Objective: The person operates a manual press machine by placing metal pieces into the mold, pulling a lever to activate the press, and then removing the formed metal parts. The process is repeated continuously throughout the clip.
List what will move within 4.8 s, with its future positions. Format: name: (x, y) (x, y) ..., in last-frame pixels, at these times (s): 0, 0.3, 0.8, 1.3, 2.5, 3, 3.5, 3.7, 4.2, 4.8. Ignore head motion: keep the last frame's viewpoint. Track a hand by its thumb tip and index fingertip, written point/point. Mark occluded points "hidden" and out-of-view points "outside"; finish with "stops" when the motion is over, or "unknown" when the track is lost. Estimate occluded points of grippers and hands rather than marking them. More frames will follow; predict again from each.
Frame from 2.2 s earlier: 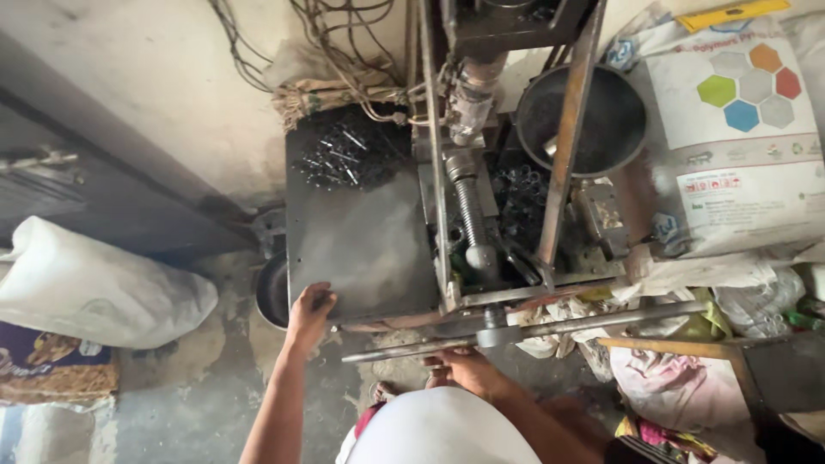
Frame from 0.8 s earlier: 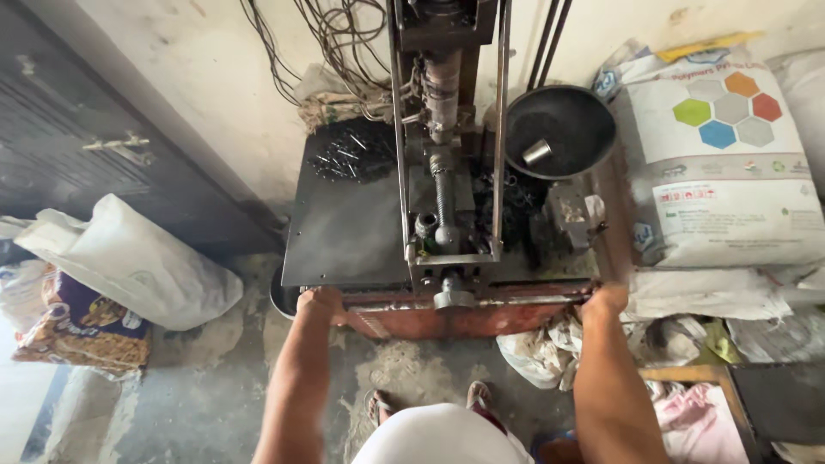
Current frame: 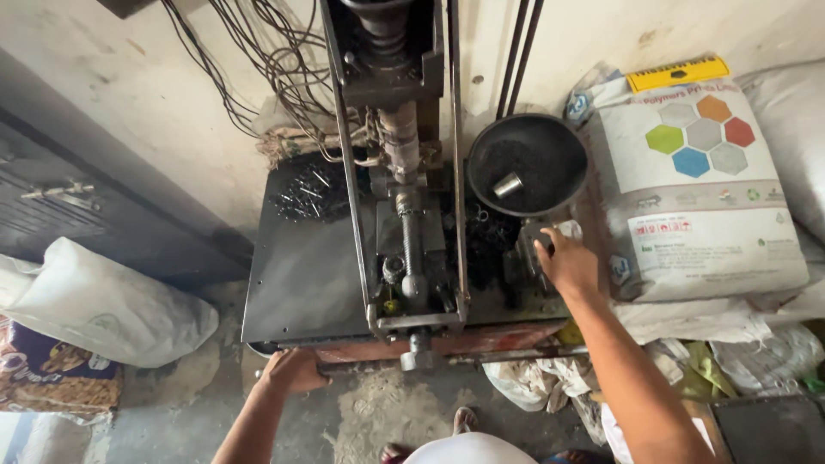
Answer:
small switch lever: (545, 241) (547, 229) (553, 229) (557, 228) (564, 233) (563, 225) (578, 219) (574, 235) (591, 277) (596, 286)
right hand: (540, 243)/(548, 232) (542, 224)/(548, 215) (543, 222)/(543, 217) (541, 222)/(543, 220) (547, 224)/(548, 220) (552, 217)/(550, 215) (561, 209)/(559, 204) (554, 242)/(557, 243) (577, 275)/(574, 269) (583, 283)/(583, 269)

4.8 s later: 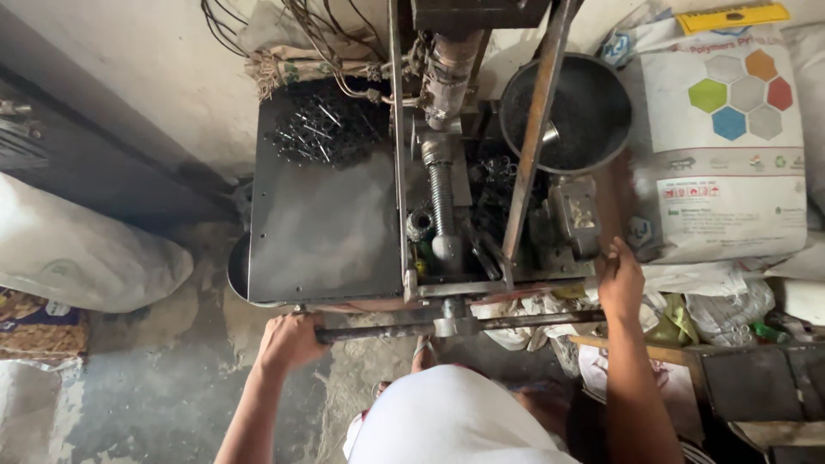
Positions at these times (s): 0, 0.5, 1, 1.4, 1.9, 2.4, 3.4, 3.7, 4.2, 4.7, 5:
long steel screw handle bar: (455, 326) (458, 348) (463, 336) (471, 332) (490, 336) (477, 331) (475, 341) (452, 338) stops
thick steel mold half: (437, 135) (437, 135) (437, 135) (437, 135) (437, 135) (437, 135) (437, 135) (437, 135) (434, 144) (386, 163) (319, 212)
flat steel mold plate: hidden hidden hidden hidden (432, 139) (432, 139) (432, 139) (432, 139) (435, 140) (386, 160) (322, 207)
left hand: (328, 341)/(324, 329) (328, 344)/(321, 335) (329, 343)/(322, 338) (334, 345)/(324, 336) (327, 347)/(319, 346) (353, 334)/(356, 310) (301, 296)/(299, 291) (328, 259)/(328, 252) (427, 146)/(395, 116) (370, 174)/(353, 146) (306, 222)/(286, 191)
right hand: (615, 253)/(615, 239) (464, 159)/(466, 152) (461, 166)/(463, 164) (545, 152)/(548, 147) (642, 285)/(621, 299) (594, 296)/(567, 289) (666, 334)/(652, 318) (569, 272)/(570, 266) (468, 140)/(469, 141) (475, 132)/(469, 132) (549, 107)/(559, 104)

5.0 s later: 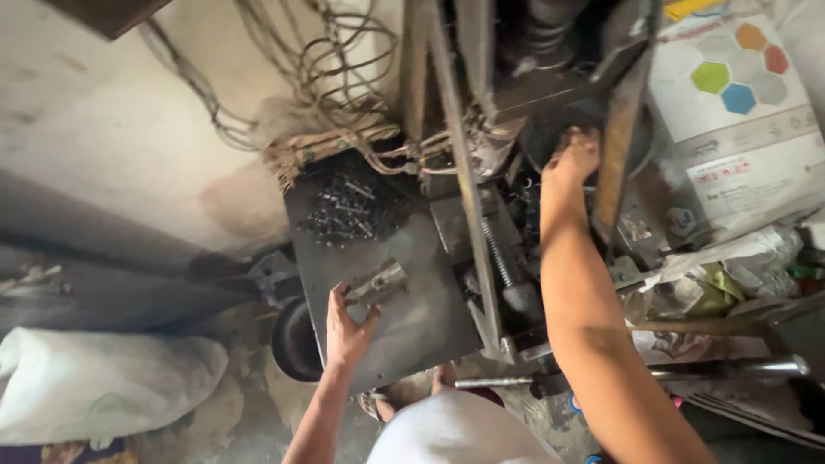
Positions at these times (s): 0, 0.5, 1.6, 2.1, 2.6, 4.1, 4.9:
thick steel mold half: (378, 286) (367, 322) (420, 270) (397, 321) (369, 331) (362, 329) (359, 320)
flat steel mold plate: (374, 277) (377, 317) (419, 247) (407, 258) (407, 258) (401, 262) (372, 324)
left hand: (377, 307)/(348, 281) (383, 346)/(351, 297) (412, 304)/(431, 259) (422, 346)/(419, 307) (376, 370)/(346, 306) (356, 376)/(331, 333) (373, 353)/(351, 298)
right hand: (581, 125)/(588, 119) (514, 279)/(516, 272) (520, 303)/(525, 295) (515, 303)/(521, 297) (387, 339)/(388, 325) (433, 274)/(404, 245) (394, 353)/(373, 297)

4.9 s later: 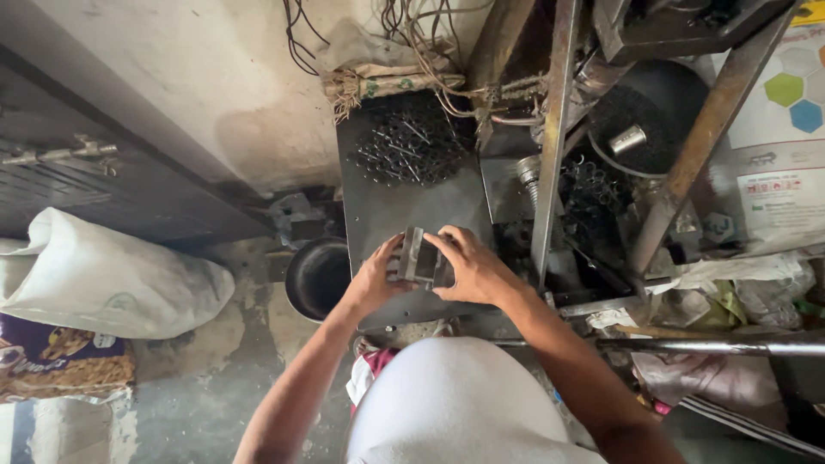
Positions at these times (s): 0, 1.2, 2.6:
long steel screw handle bar: (608, 343) (608, 343) (628, 338)
thick steel mold half: (407, 256) (497, 168) (541, 144)
flat steel mold plate: (427, 259) (491, 160) (541, 136)
left hand: (416, 291)/(401, 235) (494, 190)/(471, 161) (479, 226)/(470, 210)
right hand: (440, 292)/(430, 233) (581, 263)/(592, 253) (715, 325)/(724, 311)

